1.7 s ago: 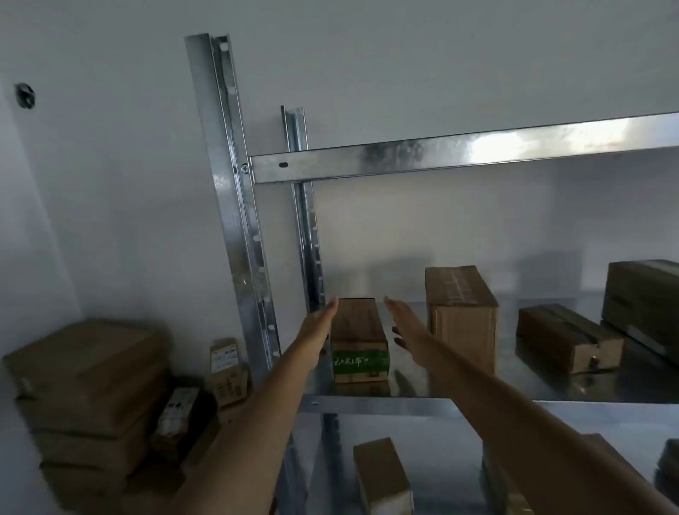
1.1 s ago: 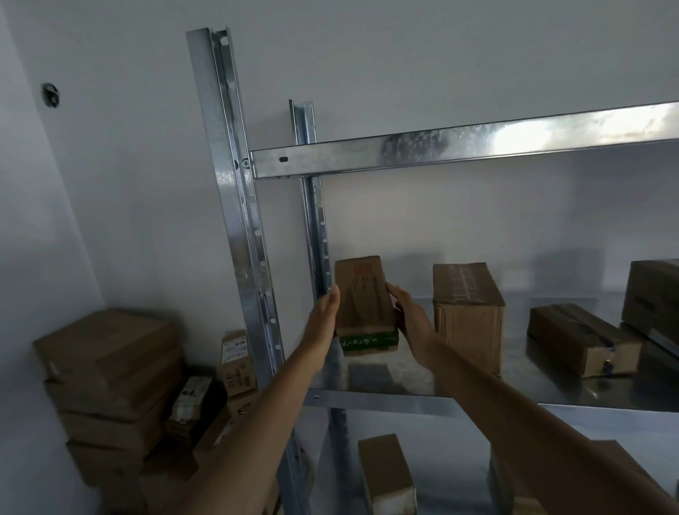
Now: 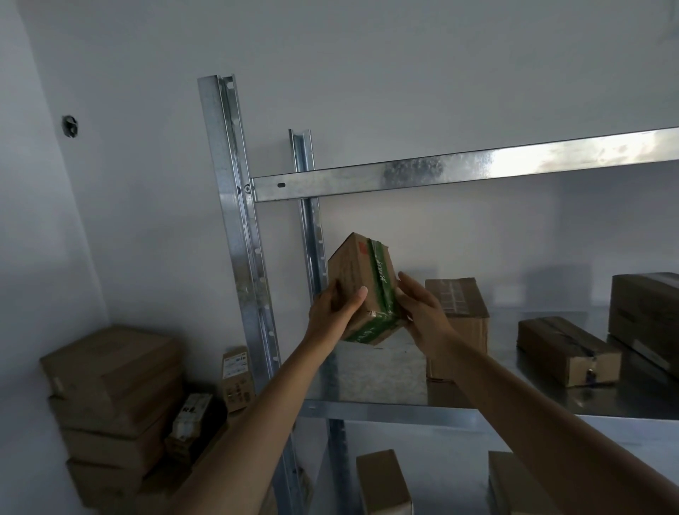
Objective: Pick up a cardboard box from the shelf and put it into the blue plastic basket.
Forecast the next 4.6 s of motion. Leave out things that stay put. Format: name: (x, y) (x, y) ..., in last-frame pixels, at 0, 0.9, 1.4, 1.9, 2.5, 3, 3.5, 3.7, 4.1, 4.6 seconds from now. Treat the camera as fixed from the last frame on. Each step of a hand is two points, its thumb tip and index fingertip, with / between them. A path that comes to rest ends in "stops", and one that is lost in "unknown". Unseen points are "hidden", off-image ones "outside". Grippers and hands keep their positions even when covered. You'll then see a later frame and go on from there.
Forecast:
small cardboard box with green tape: (364, 289) (366, 305) (363, 304) (368, 303) (373, 302) (368, 293) (375, 287) (391, 283) (459, 279) (652, 304)
left hand: (370, 286)/(356, 280) (340, 276)/(350, 285) (348, 288)/(348, 278) (355, 305)/(344, 276) (342, 283)/(354, 293) (347, 290)/(342, 280) (352, 290)/(347, 280) (371, 287)/(363, 276) (430, 285)/(423, 269) (601, 304)/(592, 283)
right hand: (396, 294)/(397, 278) (400, 281)/(386, 279) (383, 278)/(371, 281) (396, 280)/(386, 277) (381, 296)/(386, 283) (376, 298)/(392, 267) (401, 294)/(398, 272) (418, 292)/(417, 267) (497, 293)/(488, 264) outside

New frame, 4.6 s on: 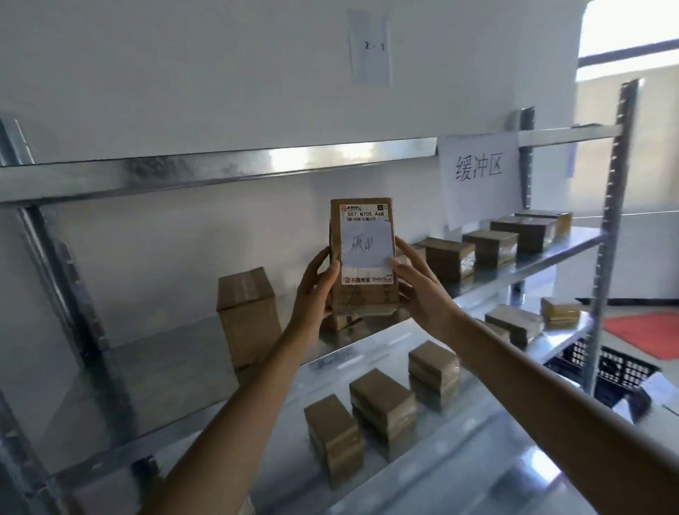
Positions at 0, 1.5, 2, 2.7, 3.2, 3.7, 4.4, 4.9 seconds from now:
small cardboard box with green tape: (363, 256) outside outside outside outside (677, 205) (624, 228) (599, 256)
left hand: (338, 262)/(335, 250) outside outside outside outside (674, 202)/(659, 203) (622, 227)/(610, 229) (597, 255)/(586, 258)
right hand: (388, 262)/(387, 240) outside outside outside outside outside (638, 223)/(622, 224) (606, 254)/(598, 253)

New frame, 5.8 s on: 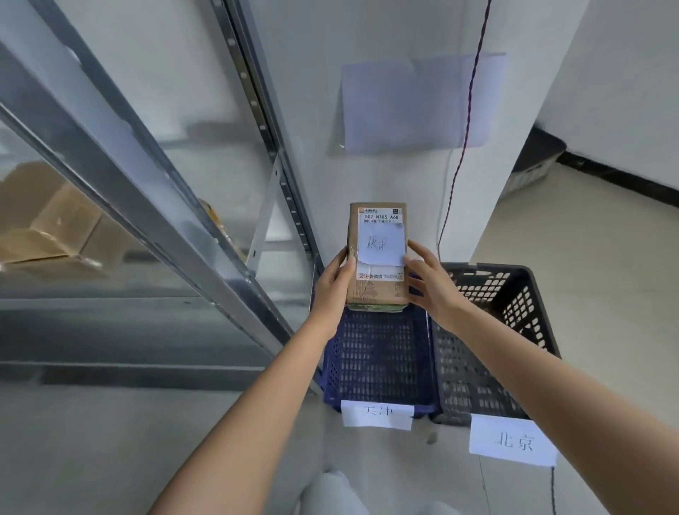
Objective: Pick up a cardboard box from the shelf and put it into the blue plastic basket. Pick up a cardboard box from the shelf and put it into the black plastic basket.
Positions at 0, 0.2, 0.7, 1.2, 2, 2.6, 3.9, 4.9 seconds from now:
small cardboard box with green tape: (378, 257) (370, 287) (366, 313) (365, 311) (363, 312) (359, 314) (358, 321) (358, 321)
left hand: (356, 256)/(356, 248) (352, 284)/(356, 277) (354, 307)/(354, 301) (353, 310)/(353, 307) (352, 314)/(352, 312) (348, 318)/(346, 315) (359, 237)/(346, 225) (397, 52)/outside
right hand: (403, 257)/(403, 242) (391, 284)/(391, 273) (381, 307)/(382, 299) (376, 311)/(377, 304) (370, 311)/(374, 305) (368, 316)/(370, 309) (378, 234)/(379, 223) (445, 29)/outside

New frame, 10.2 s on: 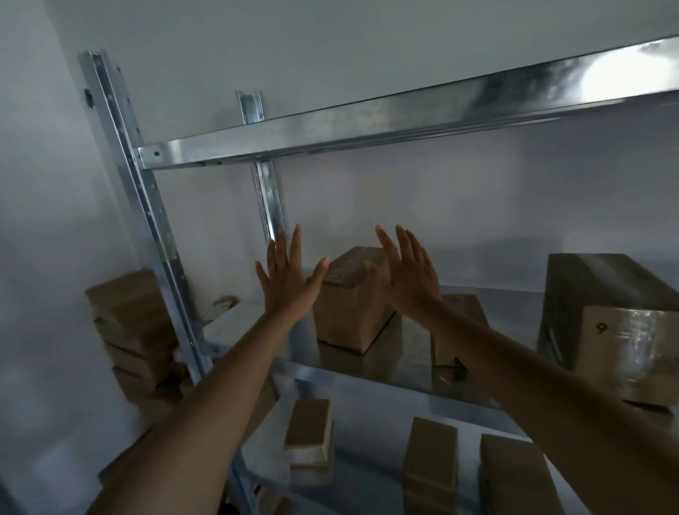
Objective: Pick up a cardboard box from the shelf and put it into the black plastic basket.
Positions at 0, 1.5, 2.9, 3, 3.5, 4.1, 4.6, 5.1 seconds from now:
taller brown cardboard box with clear tape: (354, 299) (358, 257) (367, 239) (364, 239) (361, 239) (356, 237) (350, 237) (356, 237)
left hand: (325, 259)/(295, 225) (322, 225)/(324, 217) (335, 236)/(343, 232) (332, 233)/(341, 231) (324, 235)/(334, 226) (322, 239)/(319, 215) (356, 247)/(318, 224) (335, 254)/(340, 238)
right hand: (369, 260)/(382, 226) (375, 240)/(379, 234) (387, 249)/(392, 234) (384, 248)/(390, 232) (384, 239)/(388, 225) (373, 240)/(370, 253) (375, 248)/(367, 252) (379, 253)/(378, 237)

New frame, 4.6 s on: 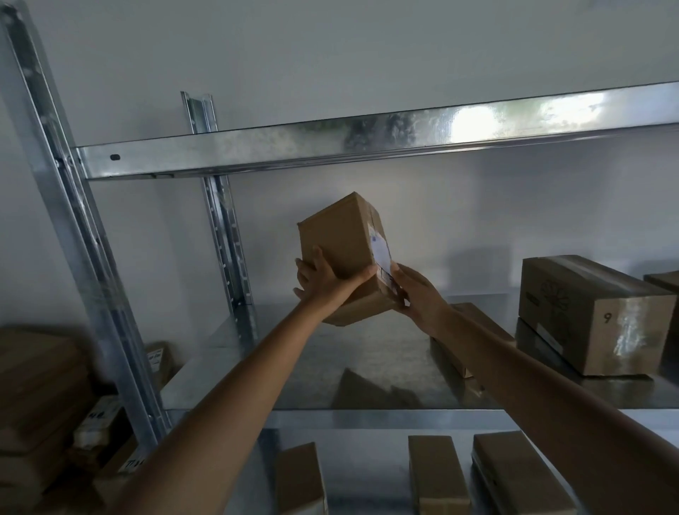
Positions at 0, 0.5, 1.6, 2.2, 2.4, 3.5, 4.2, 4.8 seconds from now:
taller brown cardboard box with clear tape: (349, 257) (356, 257) (397, 247) (489, 236) (529, 241) outside hidden hidden
left hand: (375, 266)/(315, 245) (352, 276)/(350, 259) (372, 249)/(372, 247) (460, 233)/(464, 238) (494, 239)/(501, 244) outside unknown
right hand: (392, 266)/(380, 271) (393, 271)/(386, 254) (428, 257)/(417, 248) (525, 250)/(517, 243) (569, 259)/(557, 249) outside unknown

